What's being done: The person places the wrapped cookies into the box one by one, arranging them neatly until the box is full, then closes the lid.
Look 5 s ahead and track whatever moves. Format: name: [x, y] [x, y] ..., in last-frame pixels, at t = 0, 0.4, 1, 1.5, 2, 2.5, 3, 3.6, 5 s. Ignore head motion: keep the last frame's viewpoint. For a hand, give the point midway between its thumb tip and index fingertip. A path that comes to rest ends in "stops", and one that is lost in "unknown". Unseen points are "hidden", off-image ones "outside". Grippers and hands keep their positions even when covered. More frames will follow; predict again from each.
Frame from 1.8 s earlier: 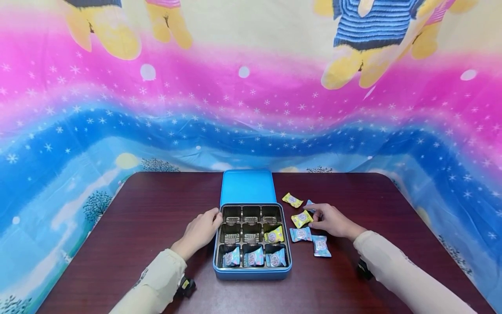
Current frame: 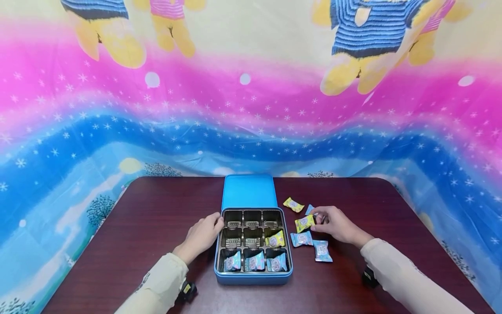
yellow wrapped cookie: [305, 223] [305, 222] [303, 220] [300, 220] [296, 220] [292, 220] [283, 223] [274, 225] [255, 235]
right hand: [313, 222] [313, 221] [312, 219] [309, 219] [304, 218] [300, 218] [292, 221] [283, 222] [262, 233]

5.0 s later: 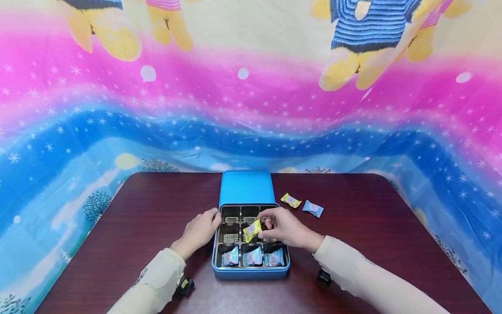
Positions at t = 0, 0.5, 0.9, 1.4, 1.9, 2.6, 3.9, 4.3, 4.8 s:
right hand: [260, 228] [256, 231] [255, 231] [257, 231] [262, 227] [277, 221] [297, 211] [298, 207] [298, 203]

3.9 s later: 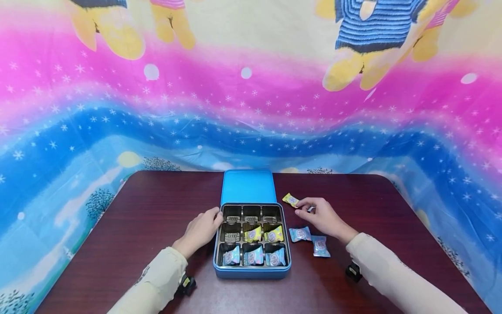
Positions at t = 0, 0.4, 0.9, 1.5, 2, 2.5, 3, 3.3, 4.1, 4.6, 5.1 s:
yellow wrapped cookie: [292, 201] [293, 201] [293, 201] [293, 201] [293, 201] [293, 203] [293, 207] [294, 209] [294, 211] [295, 213] [298, 213]

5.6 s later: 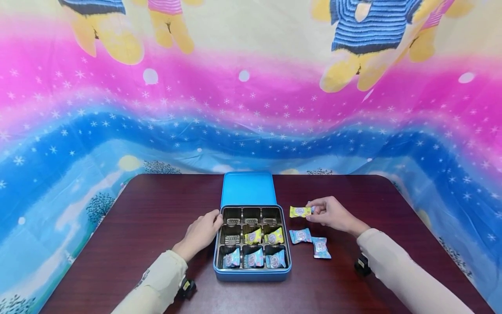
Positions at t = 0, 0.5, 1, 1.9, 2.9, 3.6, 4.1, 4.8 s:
yellow wrapped cookie: [300, 212] [299, 210] [292, 212] [277, 221] [262, 225] [251, 228] [245, 232] [237, 234]
right hand: [309, 213] [308, 212] [301, 213] [287, 222] [271, 226] [258, 228] [252, 231] [243, 233]

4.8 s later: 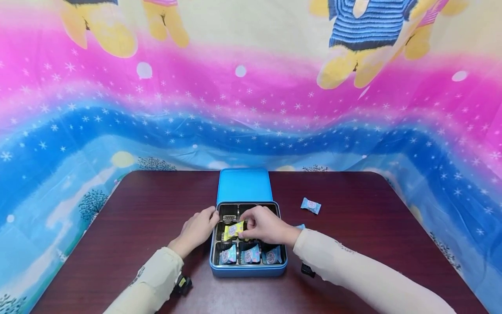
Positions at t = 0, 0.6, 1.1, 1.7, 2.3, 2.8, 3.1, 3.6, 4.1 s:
right hand: [239, 230] [236, 232] [234, 233] [236, 231] [245, 226] [252, 224] [259, 219] [271, 214] [280, 211]

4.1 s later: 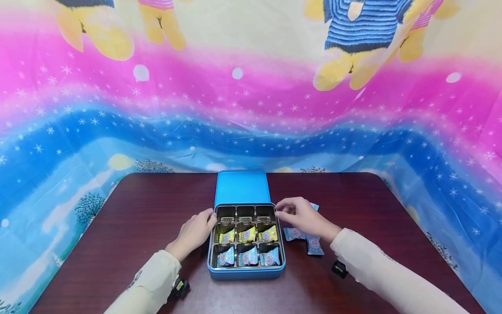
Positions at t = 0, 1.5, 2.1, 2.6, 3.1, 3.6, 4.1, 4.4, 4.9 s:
right hand: [278, 212] [304, 203] [312, 203] [314, 208] stops

